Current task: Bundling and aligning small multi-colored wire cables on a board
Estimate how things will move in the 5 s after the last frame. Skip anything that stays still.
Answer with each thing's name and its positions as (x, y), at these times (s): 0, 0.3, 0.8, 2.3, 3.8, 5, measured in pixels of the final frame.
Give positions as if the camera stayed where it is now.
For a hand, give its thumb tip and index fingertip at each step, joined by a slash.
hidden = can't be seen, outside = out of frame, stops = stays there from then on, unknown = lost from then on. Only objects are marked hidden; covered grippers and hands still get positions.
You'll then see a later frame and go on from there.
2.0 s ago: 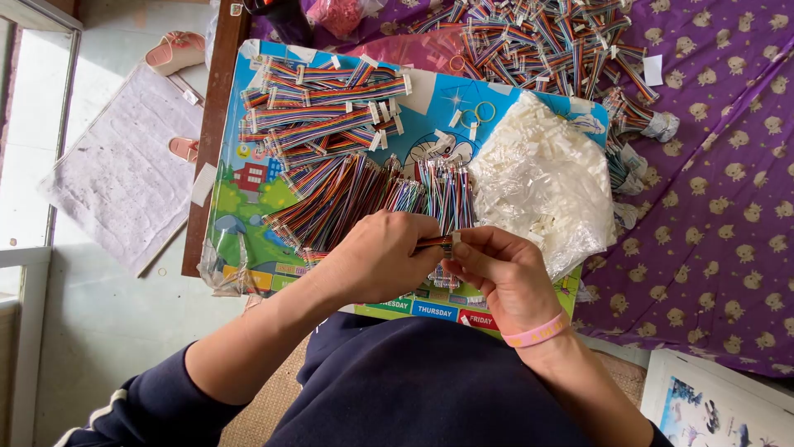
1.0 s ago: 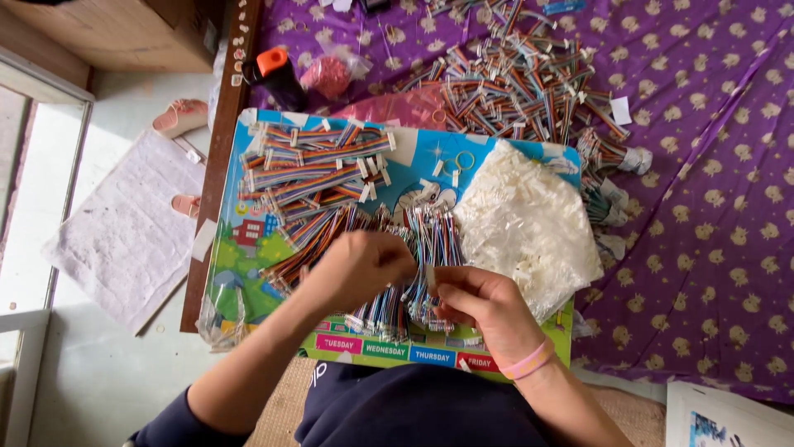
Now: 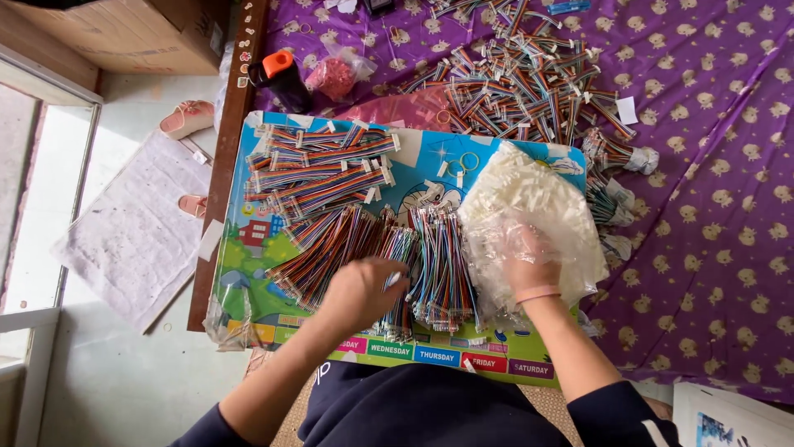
multicolored ribbon cable: hidden hidden (431, 215) (417, 179) (422, 262) (419, 273)
handful of white plastic connectors: hidden (530, 259) (565, 281) (469, 269) (486, 248) (475, 256)
left hand: (407, 286)/(407, 275) (477, 335)/(482, 307) (425, 212)/(433, 211) (435, 202)/(439, 213) (449, 232)/(452, 240) (448, 250)/(443, 255)
right hand: (500, 235)/(512, 236) (564, 227)/(530, 230) (572, 239)/(556, 231) (435, 244)/(433, 252) (448, 206)/(444, 213) (442, 207)/(451, 235)

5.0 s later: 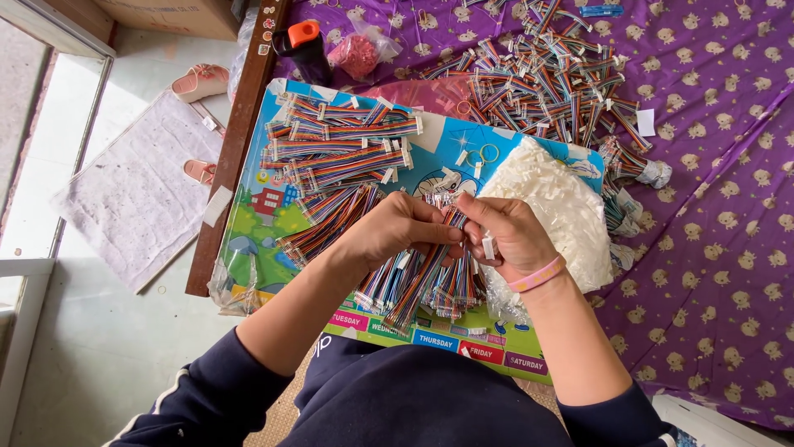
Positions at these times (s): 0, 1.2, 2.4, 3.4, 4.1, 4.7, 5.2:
multicolored ribbon cable: (431, 258) (421, 242) (389, 261) (386, 263) (385, 269) (383, 278) (384, 271)
handful of white plastic connectors: (488, 247) (481, 239) (499, 259) (499, 258) (497, 261) (492, 264) (482, 264)
left hand: (464, 238)/(457, 242) (445, 217)/(448, 225) (442, 261)/(443, 267) (441, 265)/(441, 270) (441, 272)/(440, 276) (442, 268)/(440, 279) (438, 268)/(434, 280)
right hand: (460, 195)/(467, 224) (475, 209)/(453, 203) (471, 251)/(460, 238) (461, 257)/(455, 247) (458, 262)/(452, 253) (455, 259)/(453, 253) (443, 264)/(442, 257)

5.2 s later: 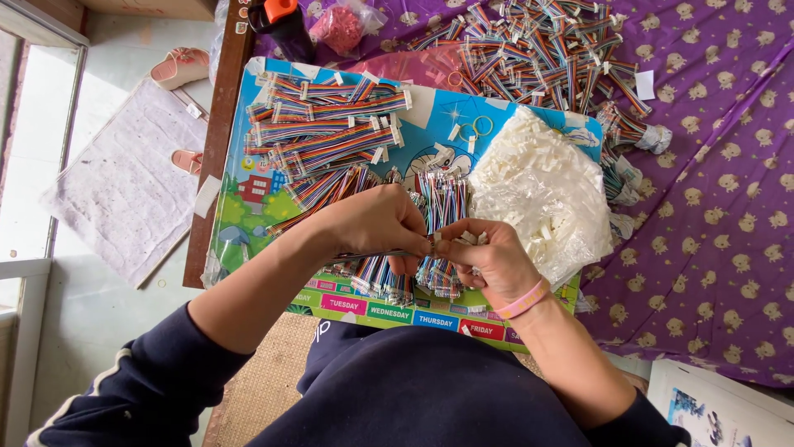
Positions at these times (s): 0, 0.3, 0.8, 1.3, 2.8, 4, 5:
multicolored ribbon cable: (375, 256) (392, 255) (414, 243) (416, 233) (338, 147) stops
multicolored ribbon cable: hidden hidden hidden hidden hidden (419, 197) (411, 265)
handful of white plastic connectors: (474, 245) (475, 245) (476, 242) (473, 241) (480, 248) (464, 265) (485, 245)
left hand: (428, 252)/(424, 264) (418, 246)/(413, 268) (426, 239)/(419, 262) (426, 235)/(417, 258) (385, 246)/(370, 246) (428, 188)/(436, 201) (454, 227)/(453, 243)
right hand: (434, 246)/(433, 239) (438, 246)/(436, 239) (438, 241)/(438, 236) (437, 236)/(437, 229) (462, 207)/(446, 226) (430, 265)/(429, 268) (458, 208)/(448, 207)

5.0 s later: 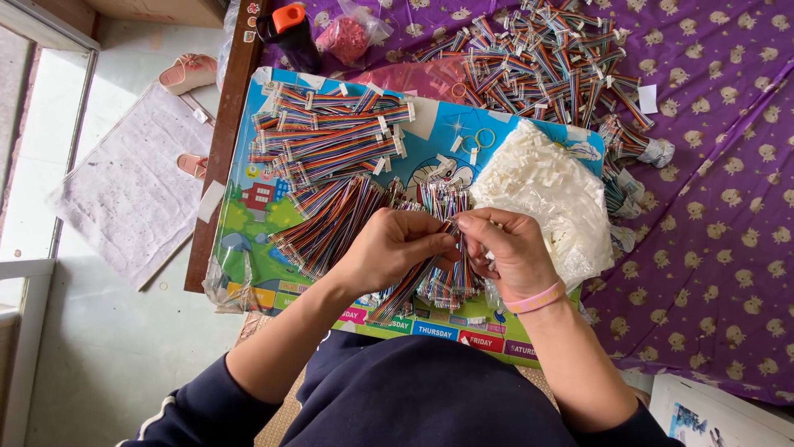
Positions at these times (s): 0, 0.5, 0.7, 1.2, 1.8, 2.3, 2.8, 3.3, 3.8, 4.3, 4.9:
multicolored ribbon cable: (414, 276) (414, 281) (412, 281) (412, 276) (411, 280) (409, 276) (409, 291) (396, 290) (380, 288) stops
handful of white plastic connectors: (489, 257) (484, 262) (487, 262) (486, 264) (482, 271) (483, 271) (477, 275) (479, 274) (497, 279) stops
left hand: (459, 239)/(457, 256) (456, 246)/(451, 264) (458, 247)/(448, 267) (452, 239)/(446, 257) (453, 245)/(453, 255) (445, 241)/(443, 252) (452, 271)/(451, 280) (441, 272)/(442, 282) (433, 285)/(433, 290) (435, 283)/(435, 285) (435, 277)/(433, 284)
right hand: (462, 220)/(453, 219) (453, 221)/(445, 223) (460, 223)/(448, 225) (464, 225)/(451, 226) (456, 223)/(447, 230) (460, 219)/(454, 240) (457, 248)/(444, 239) (453, 252)/(442, 245) (461, 269)/(448, 261) stops

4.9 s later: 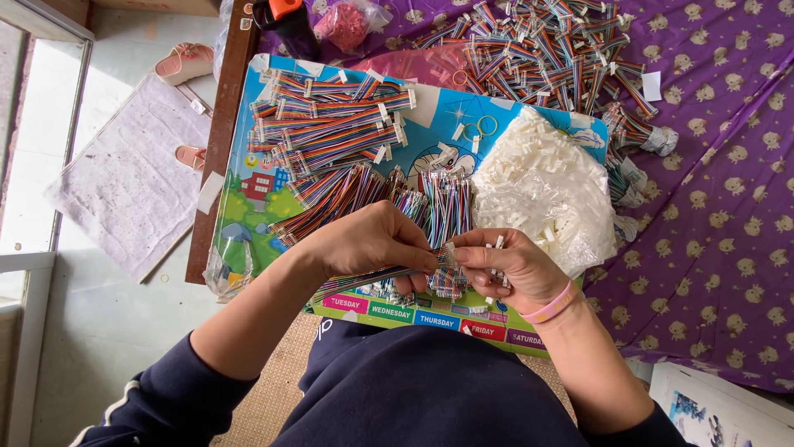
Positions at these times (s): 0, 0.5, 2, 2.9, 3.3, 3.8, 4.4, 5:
multicolored ribbon cable: (376, 276) (377, 273) (408, 268) (423, 239) (379, 214) (344, 158) stops
multicolored ribbon cable: hidden hidden hidden hidden hidden hidden (451, 210) (428, 199)
handful of white plastic connectors: (498, 264) (492, 255) (487, 261) (480, 249) (481, 243) (478, 247) (495, 296) hidden
left hand: (435, 266)/(434, 273) (432, 270)/(429, 275) (435, 262)/(433, 282) (433, 242)/(423, 255) (435, 210)/(429, 219) (375, 254)/(364, 251) (415, 222)/(419, 258) (441, 223)/(444, 242)
right hand: (460, 257)/(448, 249) (453, 258)/(446, 250) (450, 258)/(447, 254) (444, 238)/(441, 236) (457, 217)/(453, 218) (459, 207)/(444, 222) (455, 272)/(454, 285) (435, 272)/(433, 275)

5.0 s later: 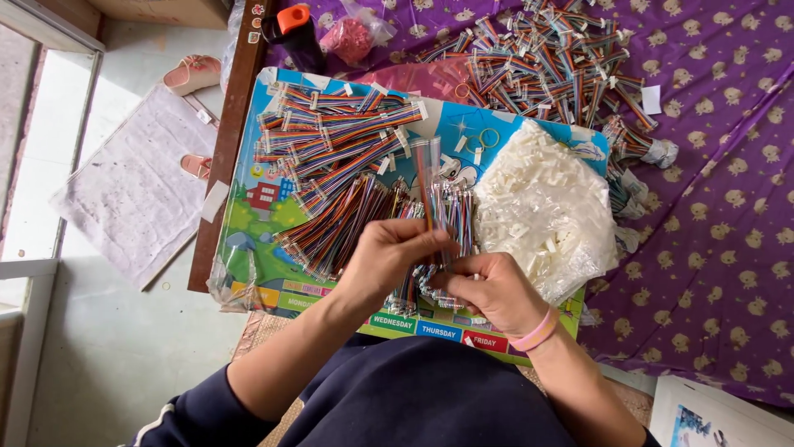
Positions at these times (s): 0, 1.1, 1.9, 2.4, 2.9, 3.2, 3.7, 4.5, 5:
multicolored ribbon cable: (432, 209) (423, 271) (416, 279) (409, 274) (413, 275) (410, 273) (399, 278) (384, 275) (379, 274)
handful of white plastic connectors: hidden (493, 261) (494, 266) (494, 255) (483, 267) (495, 254) (491, 265) (503, 279) (503, 281)
left hand: (445, 233)/(448, 251) (461, 229)/(456, 247) (461, 244)/(464, 259) (450, 237)/(452, 249) (466, 246)/(466, 257) (460, 249)/(458, 259) (449, 261)/(445, 274) (441, 273)/(438, 278) (442, 276)/(437, 280)
right hand: (438, 281)/(436, 284) (466, 216)/(462, 248) (459, 217)/(456, 236) (490, 213)/(462, 206) (466, 240)/(455, 222) (462, 248)/(450, 234) (463, 248)/(452, 242) (465, 265)/(452, 255) (465, 264)/(451, 252)

